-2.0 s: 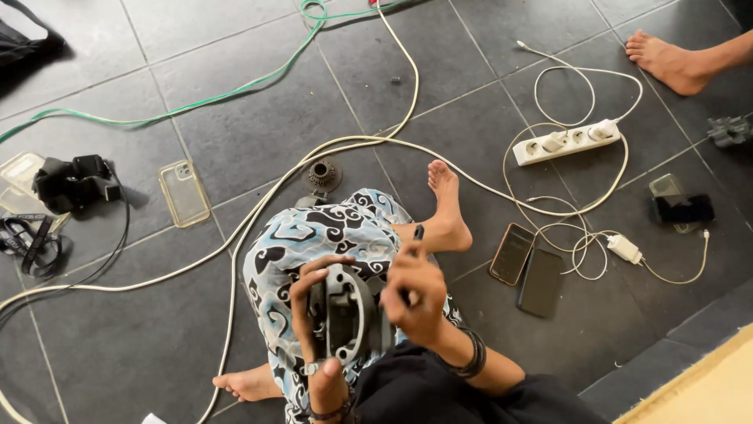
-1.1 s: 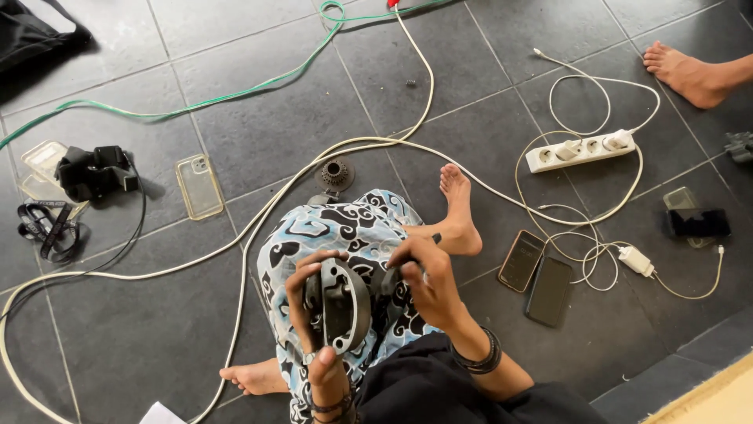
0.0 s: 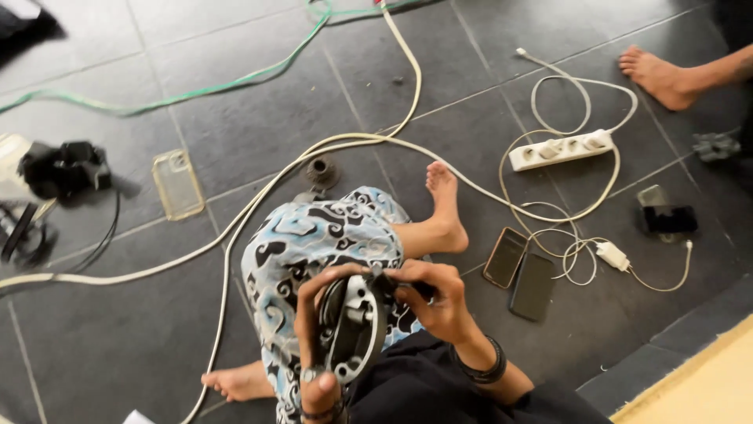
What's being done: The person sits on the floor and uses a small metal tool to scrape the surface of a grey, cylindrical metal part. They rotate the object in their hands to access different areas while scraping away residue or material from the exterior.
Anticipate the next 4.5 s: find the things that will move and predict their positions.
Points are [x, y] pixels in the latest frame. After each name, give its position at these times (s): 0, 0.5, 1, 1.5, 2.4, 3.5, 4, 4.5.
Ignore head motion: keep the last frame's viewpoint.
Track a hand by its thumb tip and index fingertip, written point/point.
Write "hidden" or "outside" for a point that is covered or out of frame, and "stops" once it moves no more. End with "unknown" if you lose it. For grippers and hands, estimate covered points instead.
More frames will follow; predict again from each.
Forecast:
grey cylindrical metal part: [353, 326] [340, 324] [333, 321] [332, 319] [285, 296] [298, 295] [304, 293] [315, 287]
thin dark scraping tool: [406, 283] [399, 290] [396, 287] [393, 287] [372, 312] [374, 315] [381, 280] [397, 268]
left hand: [323, 368]/[331, 272] [305, 358]/[306, 261] [292, 348]/[303, 264] [304, 339]/[306, 268] [292, 308]/[269, 270] [288, 324]/[276, 266] [299, 303]/[285, 263] [321, 289]/[296, 254]
right hand: [397, 289]/[388, 276] [386, 290]/[381, 276] [384, 289]/[377, 274] [377, 292]/[370, 277] [359, 315]/[356, 304] [358, 309]/[360, 307] [367, 286]/[363, 291] [375, 284]/[368, 292]

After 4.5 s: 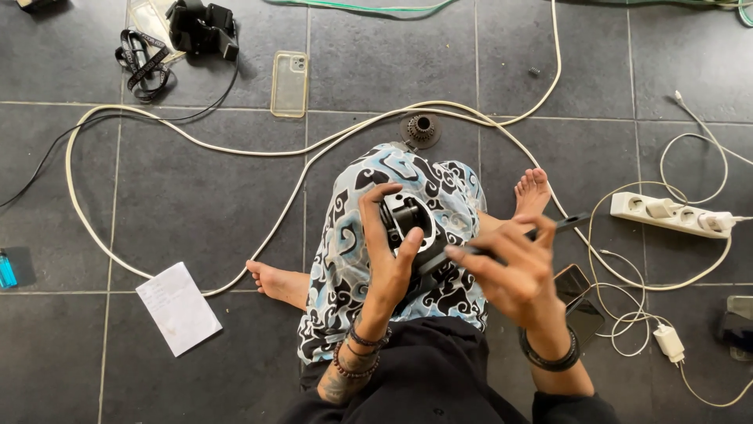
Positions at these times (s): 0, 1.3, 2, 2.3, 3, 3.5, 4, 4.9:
grey cylindrical metal part: [407, 225] [416, 233] [418, 243] [417, 248] [414, 234] [422, 230] stops
thin dark scraping tool: [494, 244] [491, 244] [488, 252] [488, 245] [469, 256] [498, 239] [477, 254] [460, 258]
left hand: [418, 229]/[398, 188] [402, 234]/[407, 190] [380, 254]/[431, 202] [377, 251]/[433, 202] [362, 213]/[422, 197] [379, 219]/[433, 191] stops
right hand: [463, 249]/[453, 254] [466, 247]/[459, 251] [466, 258]/[459, 257] [467, 255]/[462, 253] [451, 262]/[447, 261] [469, 254]/[470, 246] [457, 263]/[451, 258] [445, 271]/[438, 266]

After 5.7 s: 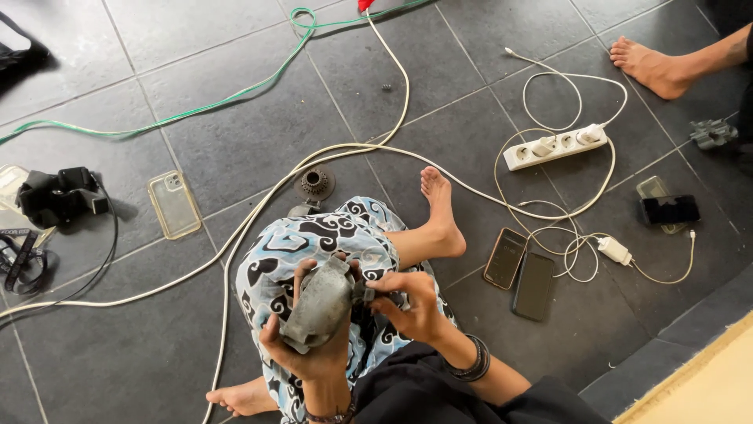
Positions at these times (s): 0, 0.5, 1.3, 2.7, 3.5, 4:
thin dark scraping tool: [384, 296] [379, 299] [374, 306] [375, 313] [371, 302] [372, 305]
right hand: [372, 301]/[372, 288] [364, 309]/[365, 300] [358, 316]/[364, 308] [358, 318]/[367, 307] [356, 310]/[361, 303] [357, 314]/[366, 308]

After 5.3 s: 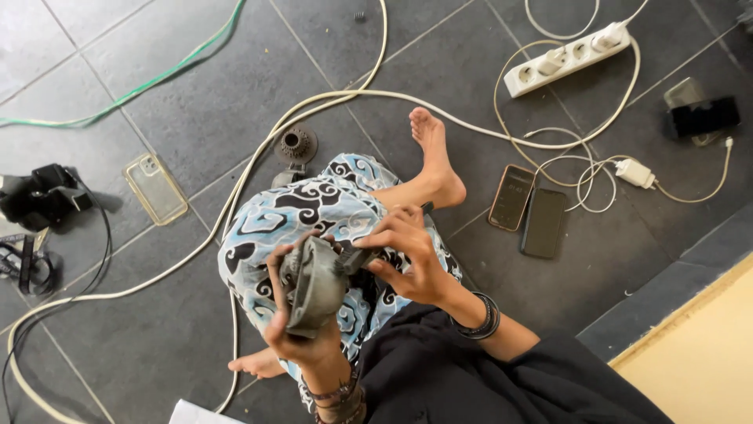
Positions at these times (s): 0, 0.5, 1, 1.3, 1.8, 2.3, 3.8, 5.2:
grey cylindrical metal part: [313, 286] [302, 287] [297, 296] [282, 270] [302, 229] [246, 238] [246, 321] outside
thin dark scraping tool: [379, 241] [370, 255] [362, 247] [358, 238] [374, 177] [332, 192] [336, 258] [309, 319]
left hand: [272, 319]/[283, 253] [261, 319]/[284, 249] [260, 326]/[273, 248] [241, 300]/[269, 219] [303, 263]/[273, 243] [189, 260]/[244, 189] [209, 360]/[224, 267] outside/[136, 386]
right hand: [367, 267]/[357, 248] [354, 313]/[354, 270] [349, 305]/[341, 260] [346, 308]/[335, 254] [344, 249]/[339, 206] [305, 253]/[306, 209] [317, 310]/[331, 260] [299, 345]/[315, 306]

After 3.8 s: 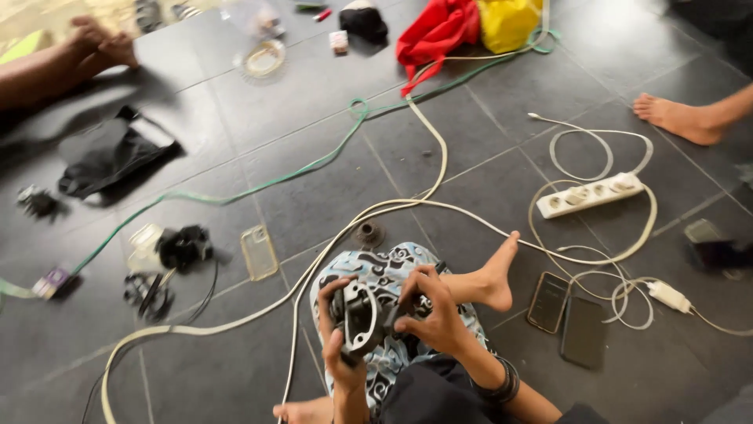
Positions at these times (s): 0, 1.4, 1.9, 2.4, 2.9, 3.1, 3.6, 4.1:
grey cylindrical metal part: [358, 318] [318, 384] [306, 356] [321, 315] [333, 317] [332, 308] [337, 307] [351, 302]
thin dark scraping tool: [411, 297] [389, 335] [393, 317] [385, 337] [397, 295] [396, 297] [397, 289] [409, 295]
left hand: [338, 332]/[346, 284] outside/[304, 331] [314, 394]/[298, 317] [315, 336]/[310, 283] [293, 338]/[329, 286] [290, 327]/[328, 278] [292, 313]/[336, 268] [307, 307]/[354, 267]
right hand: [397, 327]/[404, 303] [385, 347]/[391, 333] [378, 330]/[390, 321] [367, 363]/[388, 341] [381, 308]/[397, 301] [375, 313]/[394, 303] [374, 293]/[392, 294] [386, 298]/[408, 297]

